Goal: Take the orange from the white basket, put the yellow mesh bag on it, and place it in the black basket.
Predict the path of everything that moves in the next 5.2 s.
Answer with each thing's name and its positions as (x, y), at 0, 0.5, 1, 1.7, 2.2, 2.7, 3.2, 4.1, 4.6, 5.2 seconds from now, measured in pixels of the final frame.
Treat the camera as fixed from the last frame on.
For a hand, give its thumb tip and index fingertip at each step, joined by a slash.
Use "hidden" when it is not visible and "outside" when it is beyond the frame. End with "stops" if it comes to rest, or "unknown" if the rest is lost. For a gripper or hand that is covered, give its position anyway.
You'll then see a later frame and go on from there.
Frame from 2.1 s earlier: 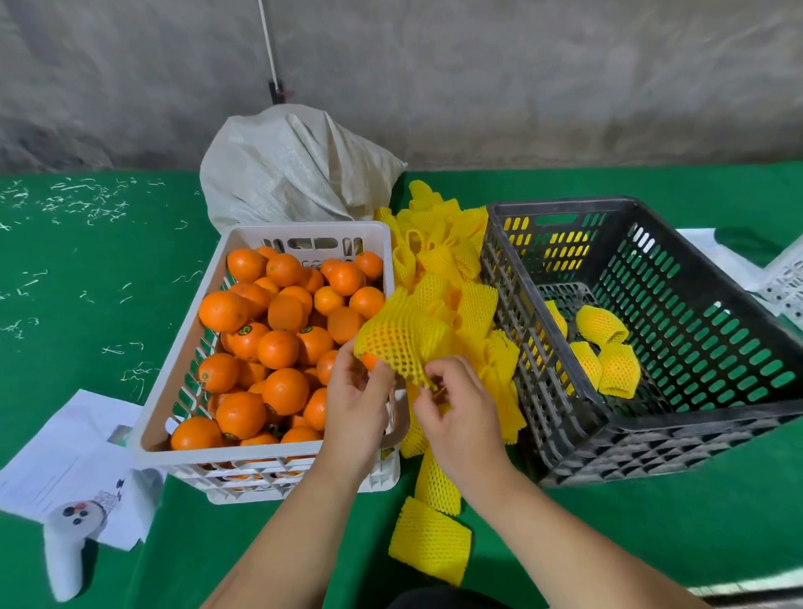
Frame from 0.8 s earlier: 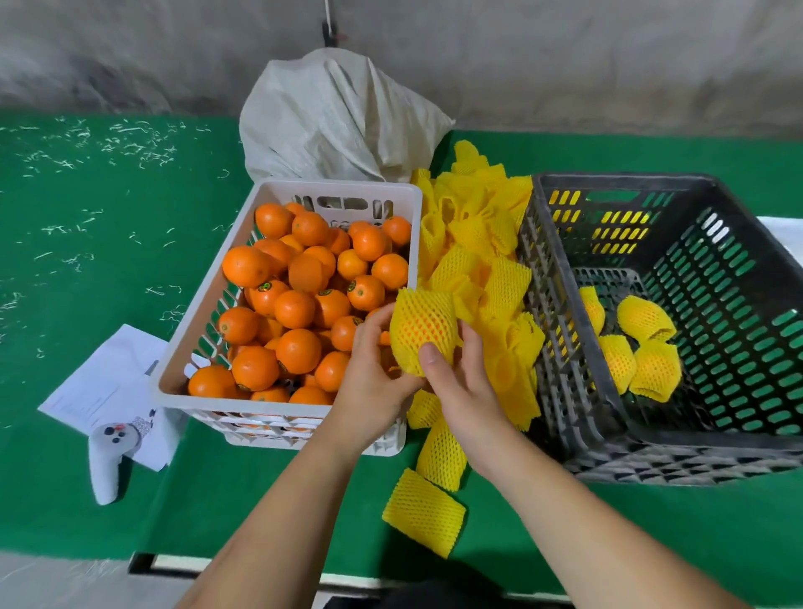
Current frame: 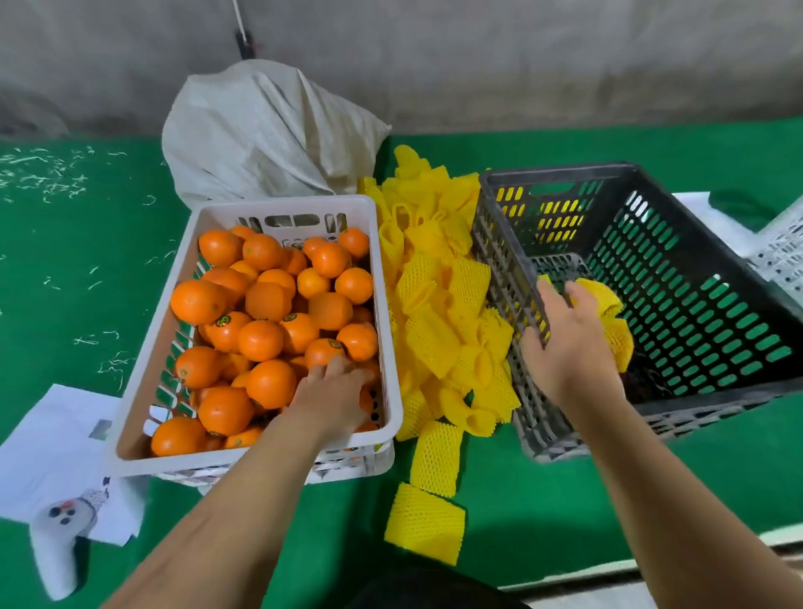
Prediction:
orange: hidden hidden hidden (344, 343) (366, 339) (375, 345) (395, 365) (373, 349) (365, 346) (359, 345)
yellow foam mesh sleeve: (425, 524) (425, 524) (419, 517) (460, 372) (400, 357) (420, 343) (413, 324) (388, 320) (374, 330) (361, 340)
left hand: (359, 407)/(375, 375) (356, 402)/(355, 381) (329, 423)/(342, 388) (356, 355)/(321, 309) (369, 337)/(362, 332) (369, 350)/(372, 328) (390, 362)/(391, 350) (384, 341)/(364, 318) (385, 352)/(360, 337) (384, 358)/(347, 323)
right hand: (529, 326)/(544, 282) (452, 451)/(454, 414) (415, 526)/(418, 487) (461, 369)/(479, 361) (397, 381)/(397, 338) (421, 336)/(418, 323) (422, 337)/(423, 325) (416, 351)/(410, 338) (409, 365)/(390, 344) (393, 385)/(402, 340)

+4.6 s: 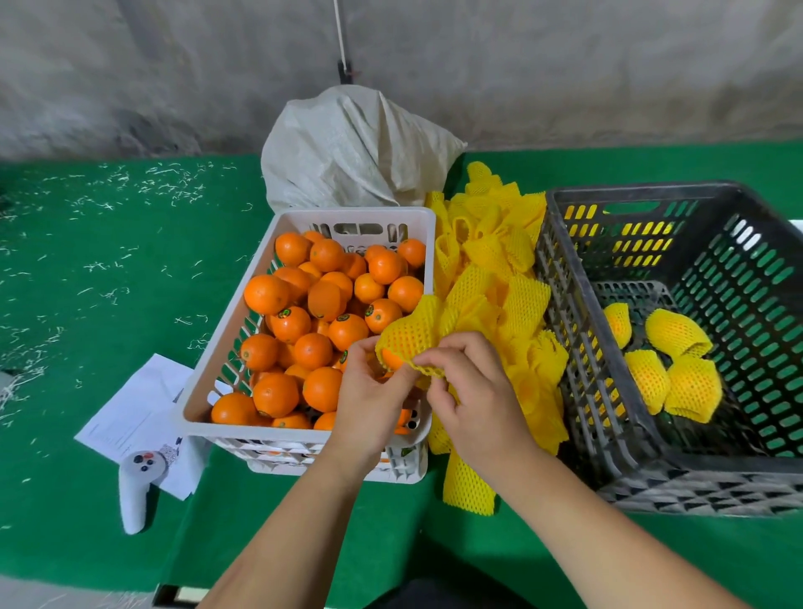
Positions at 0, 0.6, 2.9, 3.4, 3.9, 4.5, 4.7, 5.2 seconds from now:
yellow foam mesh sleeve: (412, 335) (399, 343) (652, 345) stops
yellow foam mesh sleeve: hidden hidden (487, 415) (472, 424) (473, 423) (475, 428) (477, 417) (496, 371)
left hand: (419, 357)/(398, 341) (416, 363)/(387, 326) (358, 386)/(379, 384) unknown
right hand: (438, 372)/(422, 349) (419, 388)/(433, 345) (502, 407)/(505, 396) (482, 410)/(481, 397) (487, 412)/(485, 398) (492, 415)/(490, 401) (499, 407)/(502, 392) (512, 339)/(491, 327)

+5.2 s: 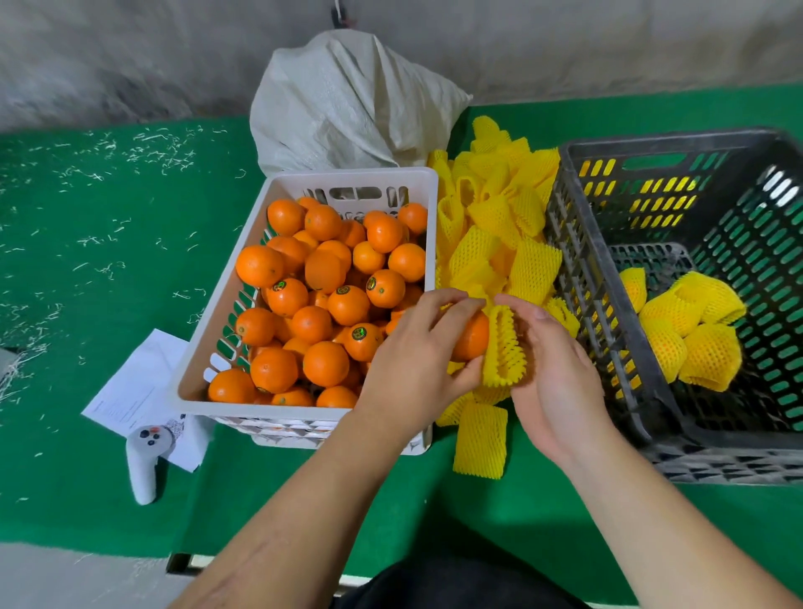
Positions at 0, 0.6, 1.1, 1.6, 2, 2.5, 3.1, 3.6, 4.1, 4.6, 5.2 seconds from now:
orange: (468, 334) (487, 361) (451, 342) (452, 340) (445, 331) (444, 324) (439, 326) (497, 343) (625, 273) (617, 253) (617, 253)
yellow foam mesh sleeve: (503, 344) (509, 329) (493, 330) (470, 294) (456, 306) (450, 308) (440, 326) (500, 335) (622, 267) (621, 252) (621, 252)
left hand: (485, 356)/(476, 300) (498, 364)/(499, 317) (468, 343)/(438, 299) (480, 348)/(444, 300) (456, 345)/(424, 297) (460, 345)/(427, 310) (456, 349)/(424, 298) (462, 356)/(469, 328) (423, 320)/(423, 309) (397, 371)/(404, 316) (394, 362)/(404, 320)
right hand: (522, 311)/(498, 297) (508, 322)/(515, 311) (491, 329)/(492, 321) (473, 331)/(467, 315) (479, 354)/(478, 315) (485, 356)/(477, 332) (471, 381)/(473, 359) (515, 329)/(505, 305) (608, 271)/(649, 250) (525, 330)/(539, 284) (513, 365)/(497, 336)

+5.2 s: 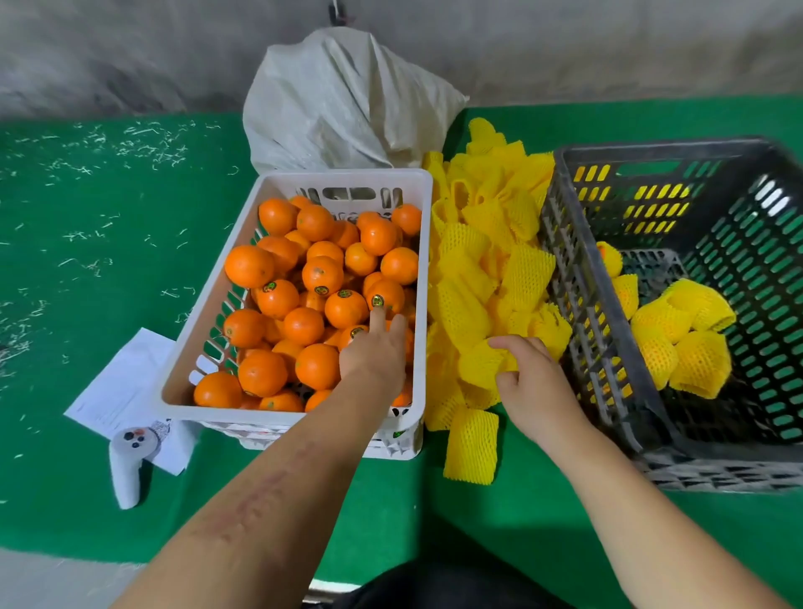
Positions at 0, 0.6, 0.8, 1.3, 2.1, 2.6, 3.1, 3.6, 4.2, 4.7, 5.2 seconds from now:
orange: hidden hidden (385, 333) (420, 344) (433, 343) (415, 329) (420, 323) (419, 328) (428, 342) (422, 330) (511, 341)
yellow foam mesh sleeve: (486, 365) (467, 380) (480, 360) (466, 311) (467, 313) (424, 306) (432, 303) (434, 317) (428, 330) (424, 326) (515, 334)
left hand: (384, 366)/(395, 323) (379, 366)/(385, 332) (405, 341)/(372, 310) (405, 328)/(445, 318) (438, 331)/(436, 315) (414, 320)/(421, 318) (438, 341)/(416, 318) (432, 347)/(419, 320) (452, 364)/(417, 306) (445, 346)/(415, 299) (470, 364)/(460, 338)
right hand: (505, 371)/(488, 342) (483, 367)/(482, 334) (513, 350)/(514, 329) (469, 303)/(484, 301) (468, 319)/(474, 315) (427, 358)/(419, 336) (445, 354)/(451, 337) (428, 361)/(432, 333) (473, 366)/(462, 314) (468, 342)/(475, 303) (495, 327)/(507, 293)

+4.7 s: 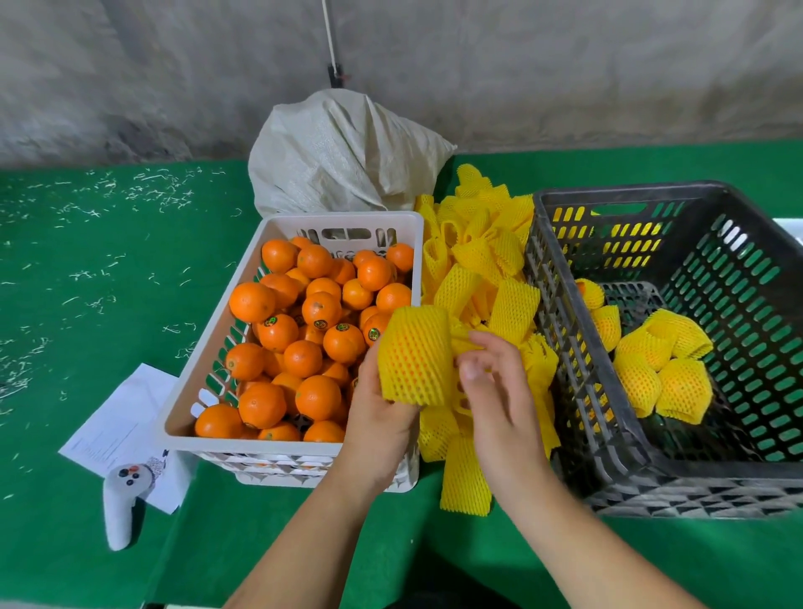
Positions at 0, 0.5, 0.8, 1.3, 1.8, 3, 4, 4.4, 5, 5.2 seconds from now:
orange: (415, 359) (497, 367) (648, 287) hidden hidden hidden hidden hidden hidden hidden
yellow foam mesh sleeve: (417, 355) (500, 361) (647, 281) hidden hidden hidden hidden hidden hidden hidden
orange: hidden hidden hidden hidden hidden (427, 377) (379, 207) (396, 256) (413, 308) (389, 321)
yellow foam mesh sleeve: hidden hidden hidden hidden (520, 420) (442, 338) (411, 89) (425, 167) (414, 281) (391, 300)
left hand: (437, 373)/(408, 330) (460, 390)/(451, 366) (389, 346)/(380, 330) (397, 417)/(393, 356) (396, 391)/(395, 355) (422, 368)/(438, 354) (421, 221)/(381, 182) unknown
right hand: (455, 368)/(462, 332) (480, 354)/(492, 323) (627, 266)/(660, 281) (483, 361)/(489, 325) (531, 419)/(520, 375) (448, 347)/(444, 332) (469, 197)/(454, 174) (477, 243)/(456, 192) (451, 313)/(426, 271) (429, 329)/(418, 305)

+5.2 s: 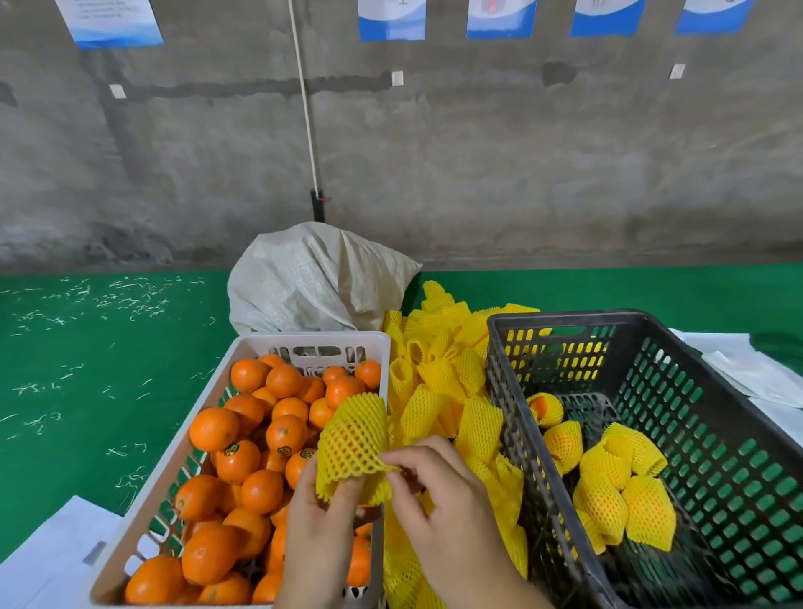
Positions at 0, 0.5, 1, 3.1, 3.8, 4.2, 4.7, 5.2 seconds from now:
orange: (353, 458) (370, 476) (579, 404) hidden hidden hidden hidden hidden
yellow foam mesh sleeve: (353, 448) (373, 469) (578, 399) (651, 477) stops
orange: hidden hidden hidden hidden (421, 505) (410, 542) (389, 516) (376, 508)
yellow foam mesh sleeve: hidden hidden hidden (394, 539) (452, 493) (434, 499) (419, 486) (406, 477)
left hand: (369, 476)/(356, 443) (388, 515)/(366, 451) (362, 488)/(351, 457) (360, 561)/(366, 530) (436, 531)/(419, 469) (421, 544)/(432, 515) (414, 522)/(393, 468) (391, 512)/(388, 483)
right hand: (390, 473)/(379, 448) (382, 491)/(404, 441) (550, 408)/(592, 377) (388, 541)/(383, 511) (451, 494)/(449, 474) (422, 483)/(434, 478) (420, 502)/(414, 486) (395, 527)/(393, 493)

